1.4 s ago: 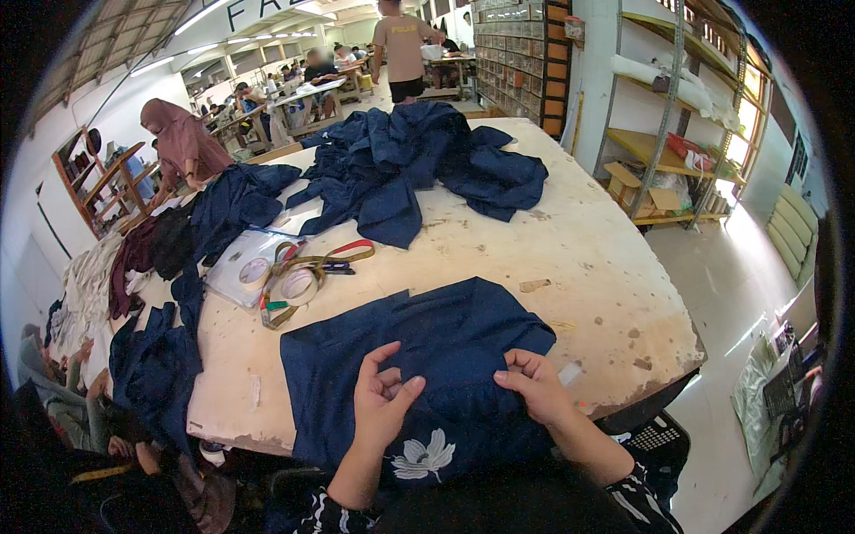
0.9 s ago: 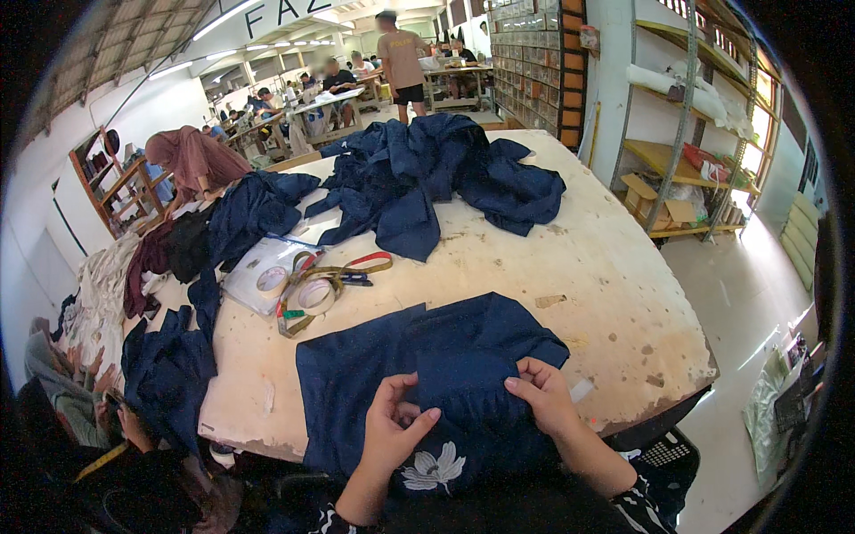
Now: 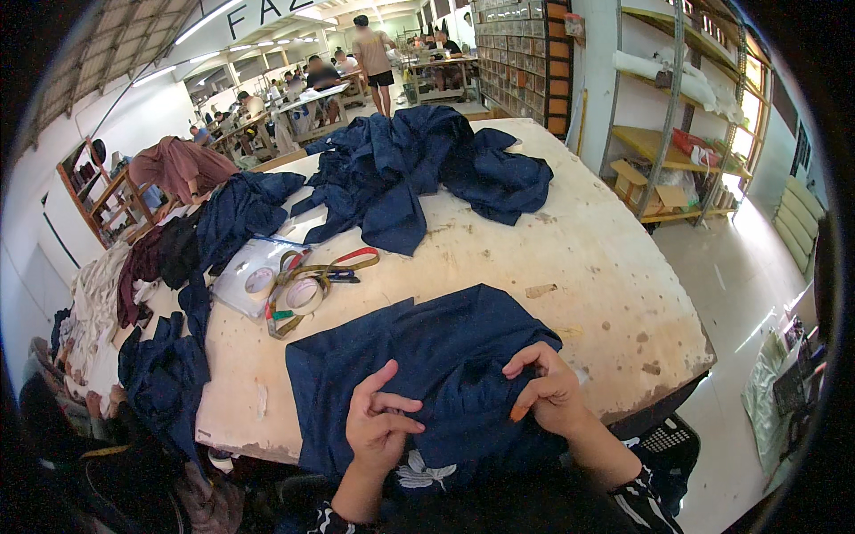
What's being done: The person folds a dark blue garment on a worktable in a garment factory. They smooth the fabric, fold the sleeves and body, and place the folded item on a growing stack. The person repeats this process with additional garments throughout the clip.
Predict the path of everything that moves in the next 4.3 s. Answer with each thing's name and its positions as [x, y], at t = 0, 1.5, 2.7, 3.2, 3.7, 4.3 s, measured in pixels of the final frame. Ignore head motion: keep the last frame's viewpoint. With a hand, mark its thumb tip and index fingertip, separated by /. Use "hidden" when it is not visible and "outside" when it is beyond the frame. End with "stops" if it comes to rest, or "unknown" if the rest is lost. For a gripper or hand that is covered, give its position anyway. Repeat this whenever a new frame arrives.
navy shirt with white flower print: [434, 380] [461, 320] [479, 274] [459, 304] stops
left hand: [414, 411]/[416, 422] [324, 248]/[327, 217] [260, 235]/[264, 226] [356, 314]/[341, 333] [385, 383]/[374, 390] [325, 387]/[326, 397]
right hand: [514, 405]/[515, 414] [609, 272]/[603, 252] [619, 270]/[617, 243] [607, 280]/[607, 259] [611, 274]/[607, 256] [605, 269]/[598, 260]

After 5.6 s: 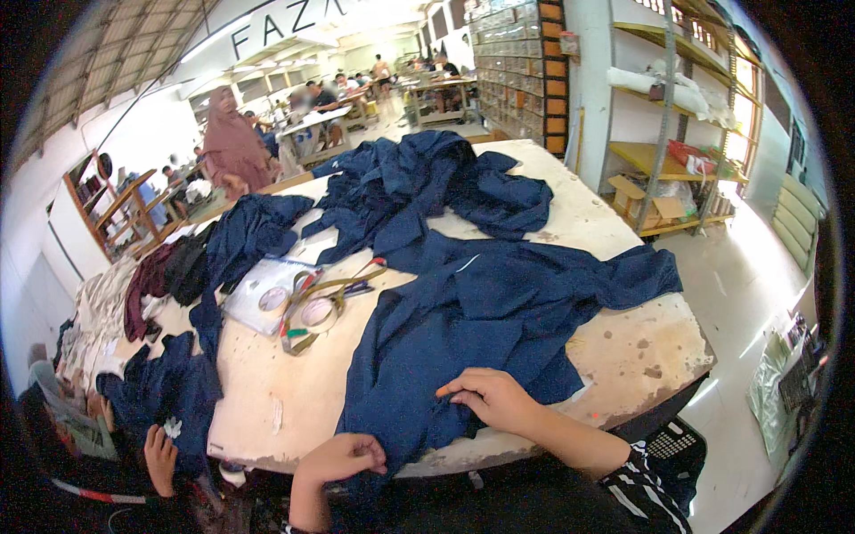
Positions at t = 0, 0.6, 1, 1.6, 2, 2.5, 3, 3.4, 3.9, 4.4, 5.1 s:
navy shirt with white flower print: [468, 327] [485, 331] [483, 329] [471, 345] [468, 354] [471, 348] [471, 341] [474, 342] [479, 330] [466, 342] [460, 348]
left hand: [376, 456]/[379, 459] [434, 456]/[428, 448] [417, 356]/[410, 362] [362, 407]/[356, 412] [382, 409]/[372, 406] [396, 428]/[397, 421] [406, 420]/[390, 420] [409, 430]/[396, 419] [395, 439]/[387, 428] [281, 405]/[278, 398] [292, 433]/[286, 429]
right hand: [455, 403]/[441, 394] [478, 413]/[468, 411] [474, 413]/[466, 410] [473, 419]/[461, 415] [431, 468]/[424, 468] [418, 439]/[413, 436] [461, 396]/[450, 397] [439, 436]/[437, 430] [457, 415]/[456, 399] [589, 310]/[583, 296] [600, 303]/[597, 283]

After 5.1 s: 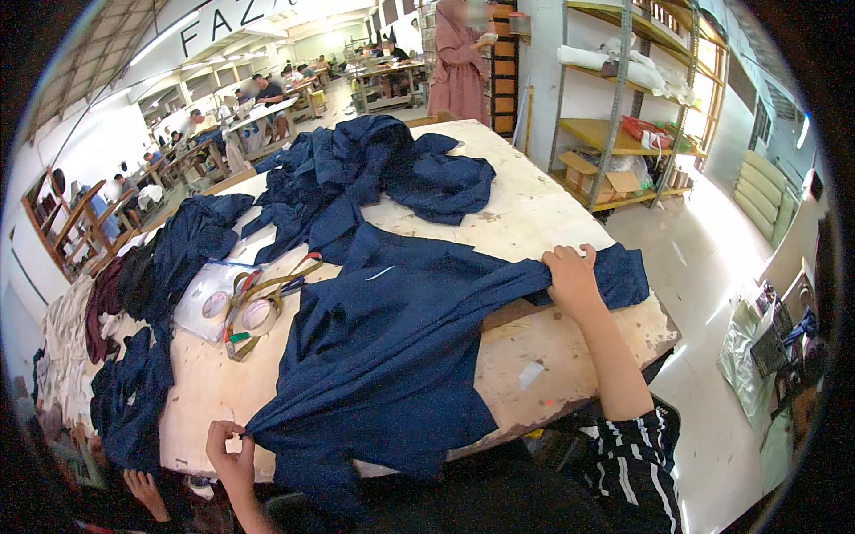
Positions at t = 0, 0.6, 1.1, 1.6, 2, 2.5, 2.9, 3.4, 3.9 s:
navy shirt with white flower print: [401, 340] [432, 332] [461, 318] [447, 310] [443, 318] [429, 320] [435, 323] [456, 315] [453, 323]
left hand: [244, 439]/[237, 437] [302, 402]/[295, 389] [335, 351]/[334, 333] [305, 386]/[304, 390] [305, 414]/[301, 415] [308, 424]/[297, 406] [191, 398]/[182, 380] [352, 414]/[342, 394] [258, 451]/[235, 437]
right hand: [551, 284]/[547, 263] [494, 315]/[506, 304] [516, 342]/[518, 321] [576, 310]/[576, 311] [559, 311]/[553, 295] [460, 321]/[441, 308] [562, 281]/[563, 274] [557, 291]/[553, 279] [538, 308]/[535, 270]

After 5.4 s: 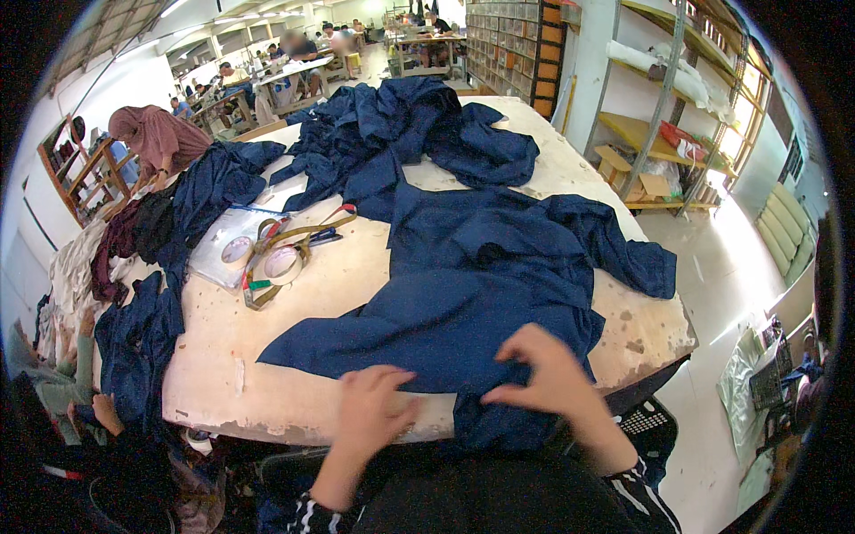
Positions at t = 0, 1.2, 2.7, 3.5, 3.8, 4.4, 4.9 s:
navy shirt with white flower print: [488, 294] [483, 298] [473, 323] [480, 320] [474, 303] [496, 324] [513, 296]
left hand: [408, 399]/[406, 379] [460, 390]/[458, 394] [292, 425]/[287, 415] [361, 384]/[350, 377] [374, 373]/[369, 370] [390, 376]/[393, 379] [333, 387]/[334, 389]
right hand: [502, 375]/[511, 361] [496, 385]/[518, 387] [519, 289]/[509, 273] [501, 172]/[506, 156] [387, 329]/[365, 310] [429, 318]/[435, 321] [584, 217]/[579, 221]

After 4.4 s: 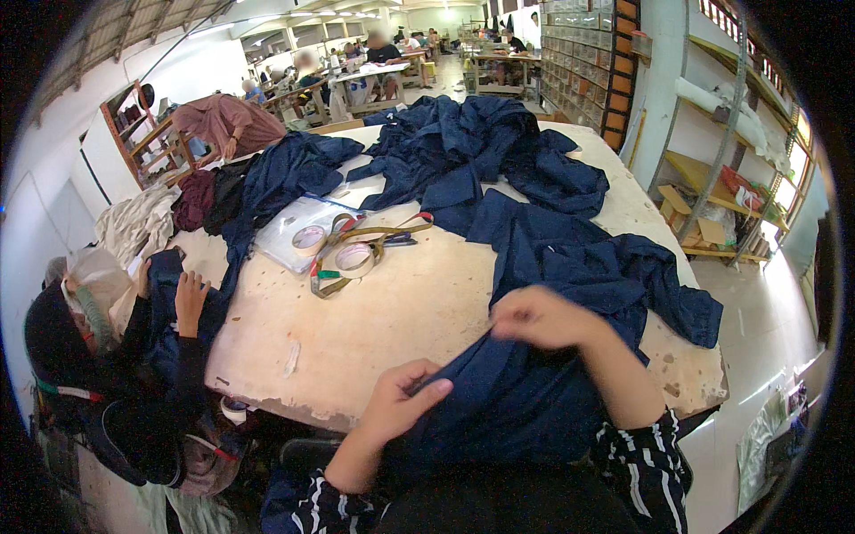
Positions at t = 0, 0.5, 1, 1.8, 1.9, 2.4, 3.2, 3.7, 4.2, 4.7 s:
navy shirt with white flower print: [554, 347] [570, 324] [597, 270] [374, 418] [352, 433] hidden hidden hidden hidden hidden
navy shirt with white neck label: [561, 176] [561, 176] [561, 176] [561, 176] [561, 176] [567, 175] [541, 345] [500, 398] [427, 404] [488, 402]
left hand: [448, 382]/[450, 384] [390, 383]/[390, 385] [381, 393]/[378, 390] [445, 327]/[445, 306] [426, 335]/[425, 315] [456, 335]/[453, 316] [476, 432]/[490, 418] [445, 322]/[436, 296] [276, 375]/[263, 340] [390, 344]/[385, 290]
right hand: [494, 332]/[497, 336] [644, 257]/[639, 260] [642, 256]/[646, 235] [407, 417]/[390, 393] [465, 298]/[461, 285] [553, 229]/[553, 230] [579, 304]/[584, 291] [548, 350]/[537, 330] [588, 305]/[570, 287] [578, 310]/[599, 259]

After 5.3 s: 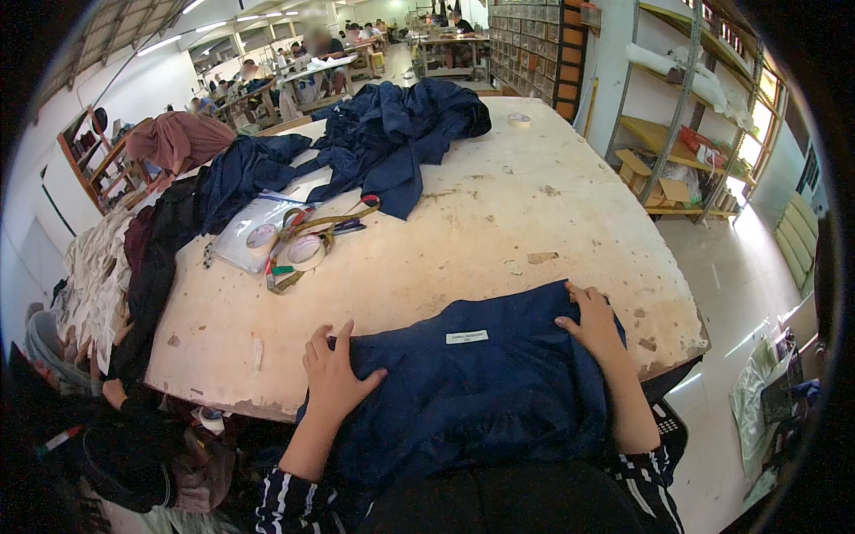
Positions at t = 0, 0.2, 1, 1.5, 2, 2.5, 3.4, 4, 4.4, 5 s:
navy shirt with white neck label: [468, 394] [467, 388] [468, 396] [463, 404] [462, 400] [468, 394] [478, 392] [474, 388] [475, 396] [464, 348]
left hand: [368, 366]/[349, 331] [360, 350]/[354, 327] [361, 388]/[363, 370] [270, 340]/[268, 334] [286, 344]/[286, 340] [454, 364]/[430, 362] [452, 369]/[441, 364] [391, 369]/[382, 356] [349, 386]/[331, 374] [339, 303]/[318, 272]
right hand: [561, 319]/[567, 289] [569, 305]/[572, 280] [558, 346]/[553, 323] [585, 310]/[591, 312] [504, 349]/[501, 337] [455, 351]/[444, 337] [449, 344]/[440, 326] [508, 309]/[503, 286] [577, 337]/[585, 314] [553, 252]/[561, 242]

